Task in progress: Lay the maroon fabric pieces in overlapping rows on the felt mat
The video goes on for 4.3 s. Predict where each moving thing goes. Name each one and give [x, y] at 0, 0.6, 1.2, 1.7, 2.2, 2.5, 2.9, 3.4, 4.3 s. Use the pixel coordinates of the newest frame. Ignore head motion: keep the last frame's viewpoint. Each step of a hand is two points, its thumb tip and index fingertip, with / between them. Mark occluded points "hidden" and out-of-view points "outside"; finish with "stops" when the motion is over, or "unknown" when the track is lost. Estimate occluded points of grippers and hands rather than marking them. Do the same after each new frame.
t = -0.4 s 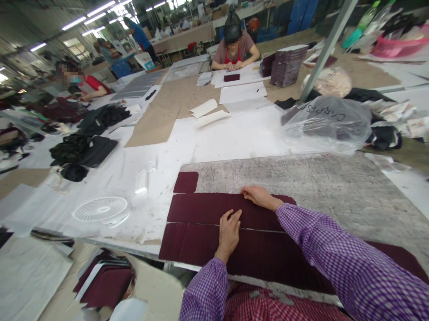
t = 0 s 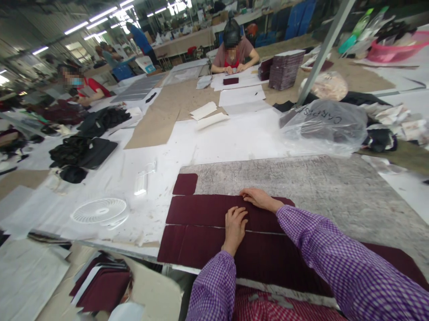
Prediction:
right hand: [243, 198]/[242, 195] [249, 201]/[246, 197] [252, 202]/[250, 198] [262, 200]/[264, 198] [260, 199]/[261, 196] [253, 201]/[251, 196] [252, 201]/[251, 198] [253, 201]/[255, 198] [254, 200]/[255, 197]

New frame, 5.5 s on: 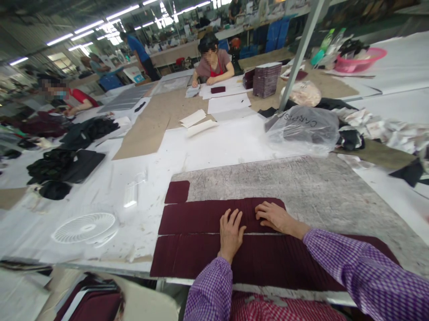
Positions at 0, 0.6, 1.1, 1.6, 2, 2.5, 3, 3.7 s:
left hand: [242, 226]/[244, 213] [251, 227]/[250, 217] unknown
right hand: [261, 223]/[258, 221] [249, 201]/[248, 198] [249, 202]/[249, 200] [265, 202]/[267, 200] [265, 202]/[267, 200] [269, 201]/[270, 198] [277, 202]/[279, 200] [275, 198]/[276, 194]

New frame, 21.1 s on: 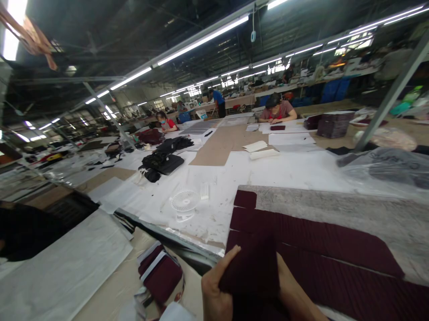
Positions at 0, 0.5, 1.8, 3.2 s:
stack of maroon fabric pieces: [253, 275] [240, 271] [236, 266] [230, 265]
left hand: [234, 262]/[236, 254] [236, 261]/[231, 255] [217, 256]/[223, 244] [220, 266]/[216, 236]
right hand: [247, 259]/[250, 261] [248, 257]/[249, 259] [252, 259]/[250, 241] [245, 260]/[253, 270]

